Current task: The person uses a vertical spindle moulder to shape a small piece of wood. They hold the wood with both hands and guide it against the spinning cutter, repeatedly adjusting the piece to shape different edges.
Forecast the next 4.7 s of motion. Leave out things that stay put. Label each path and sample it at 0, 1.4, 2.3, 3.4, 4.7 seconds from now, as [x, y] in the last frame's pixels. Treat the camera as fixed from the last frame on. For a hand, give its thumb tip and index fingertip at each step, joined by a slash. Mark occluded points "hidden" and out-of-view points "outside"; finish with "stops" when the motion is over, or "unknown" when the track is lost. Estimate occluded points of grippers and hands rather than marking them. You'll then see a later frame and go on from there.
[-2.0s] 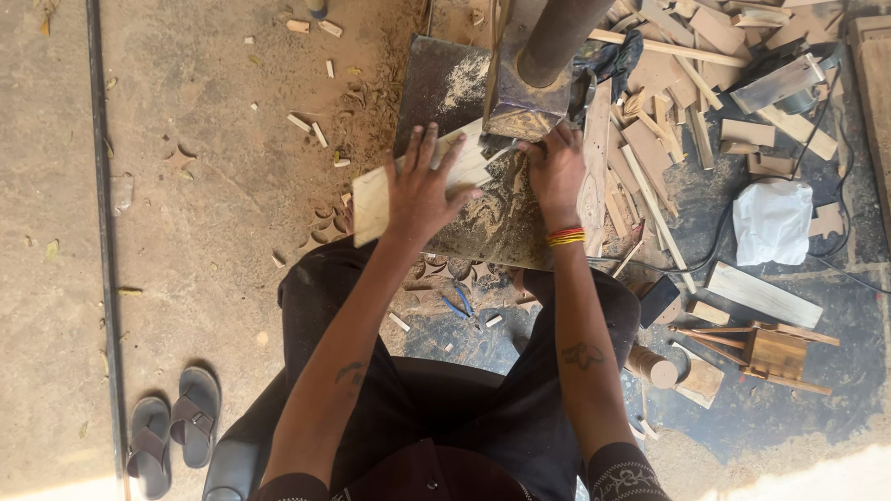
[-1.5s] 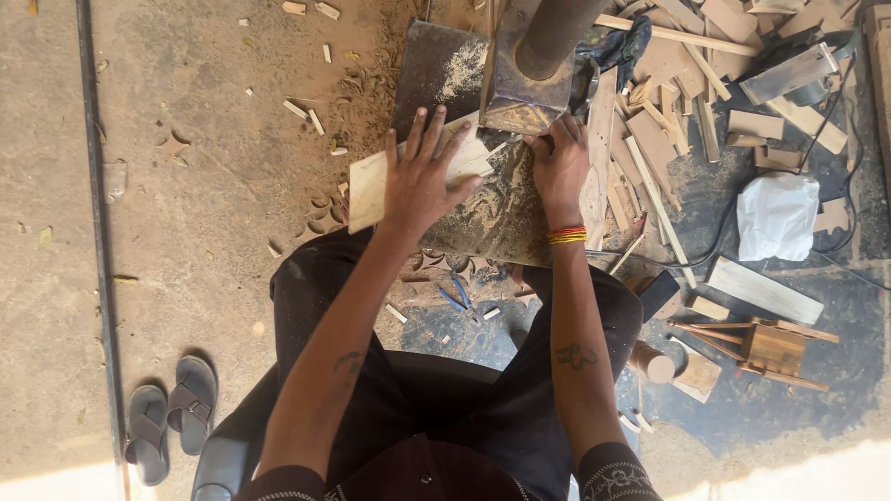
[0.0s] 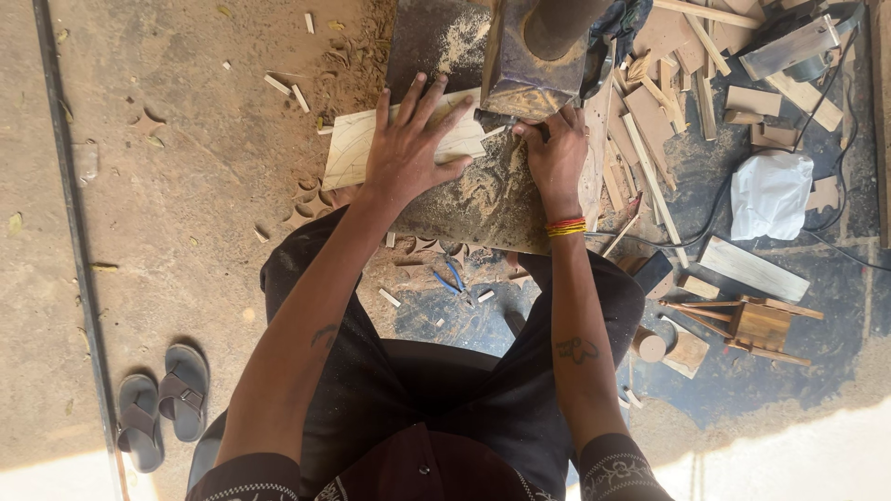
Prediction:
thin pale wood offcut: [494, 132] [498, 132] [492, 130] [494, 124] [434, 288]
left hand: [470, 170]/[470, 100] [473, 172]/[467, 102] [471, 165]/[470, 97] [470, 159]/[470, 91] [454, 145]/[427, 85]
right hand: [513, 127]/[532, 122] [521, 124]/[535, 117] [523, 123]/[535, 114] [530, 124]/[541, 107] [454, 269]/[456, 268]

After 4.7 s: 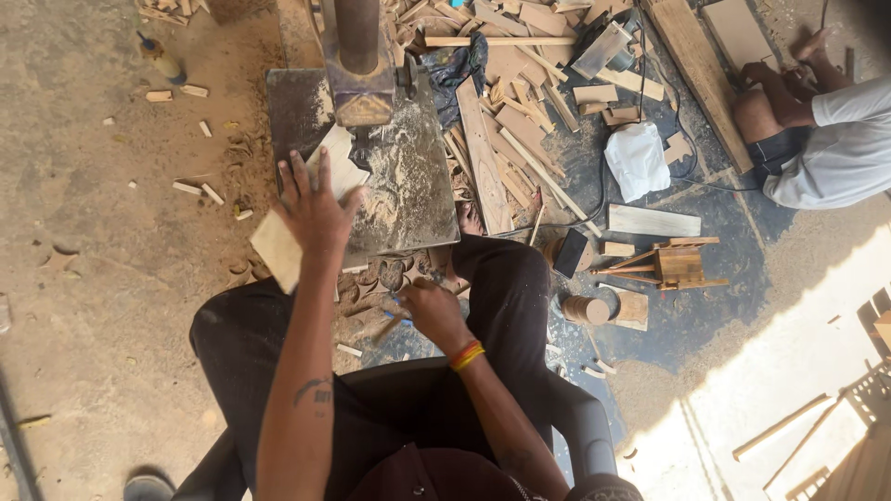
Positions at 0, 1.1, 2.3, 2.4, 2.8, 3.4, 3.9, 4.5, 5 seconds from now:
pale notched wooden board: [309, 209] [362, 244] [373, 241] [372, 241] [374, 244] [392, 242] [387, 239] [386, 237] [387, 216]
left hand: [363, 191]/[323, 148] [349, 278]/[375, 284] [374, 282]/[388, 282] [368, 281]/[373, 278] [371, 245]/[342, 222] [355, 240]/[357, 251] [344, 260]/[357, 287] [373, 228]/[350, 198] [376, 198]/[354, 160]
right hand: [399, 300]/[401, 299] [400, 270]/[389, 267] [401, 272]/[394, 271] [401, 270]/[396, 266] [405, 271]/[406, 263] [428, 266]/[437, 254] [424, 267]/[436, 255] [416, 264]/[432, 237] [390, 244]/[399, 204]

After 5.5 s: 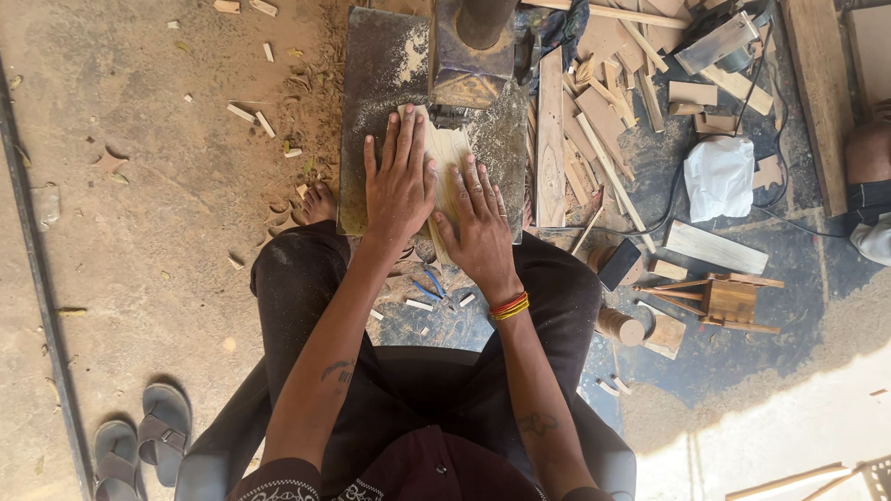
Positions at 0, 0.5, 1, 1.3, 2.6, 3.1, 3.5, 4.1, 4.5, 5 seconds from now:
pale notched wooden board: [439, 184] [438, 181] [441, 178] [441, 177] [442, 172] [442, 170] [439, 169] stops

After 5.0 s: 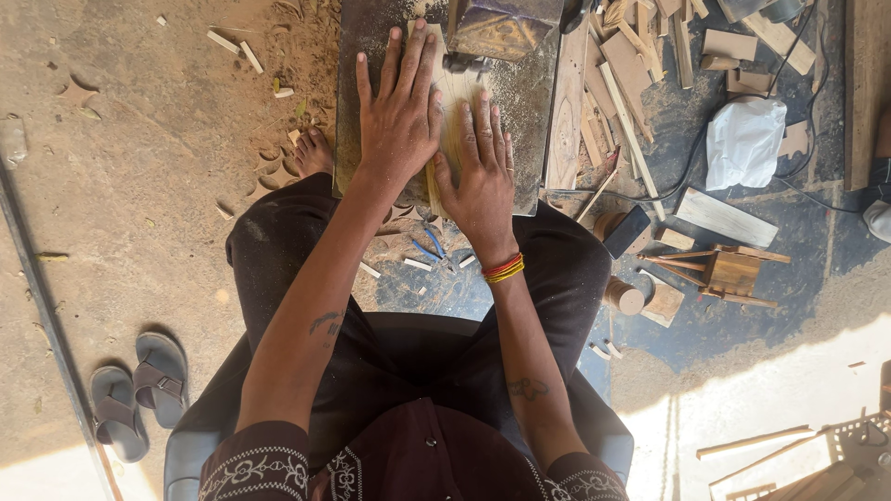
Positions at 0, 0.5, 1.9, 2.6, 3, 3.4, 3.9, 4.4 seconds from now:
left hand: [435, 90]/[431, 40] [434, 87]/[432, 38] [428, 83]/[432, 33] [430, 75]/[433, 23] [432, 70]/[435, 18] [430, 69]/[433, 18] [432, 62]/[432, 17] [431, 56]/[432, 16]
right hand: [440, 153]/[465, 108] [437, 150]/[465, 105] [419, 230]/[459, 161] [418, 217]/[456, 152] [417, 215]/[454, 150] [415, 211]/[454, 147] [412, 208]/[453, 146] [410, 202]/[451, 144]

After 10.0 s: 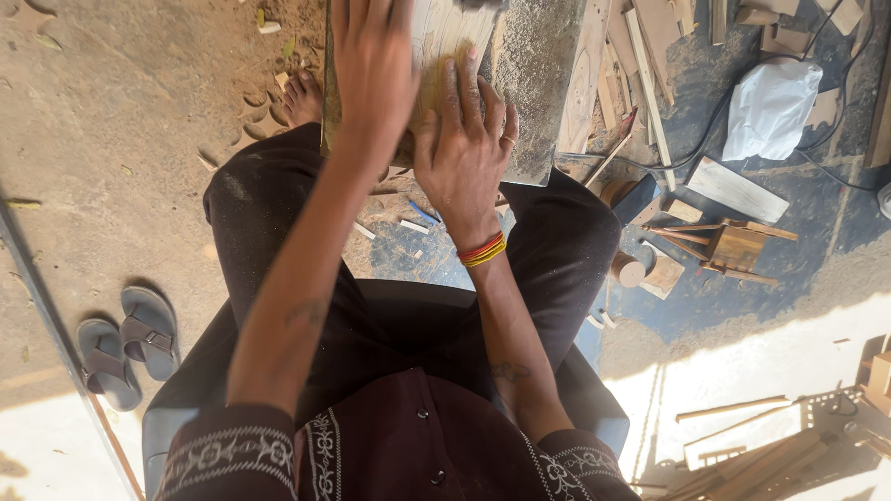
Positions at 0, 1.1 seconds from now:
pale notched wooden board: [432, 56] [444, 43]
left hand: [397, 29]/outside [472, 65]/outside
right hand: [433, 116]/[453, 74] outside

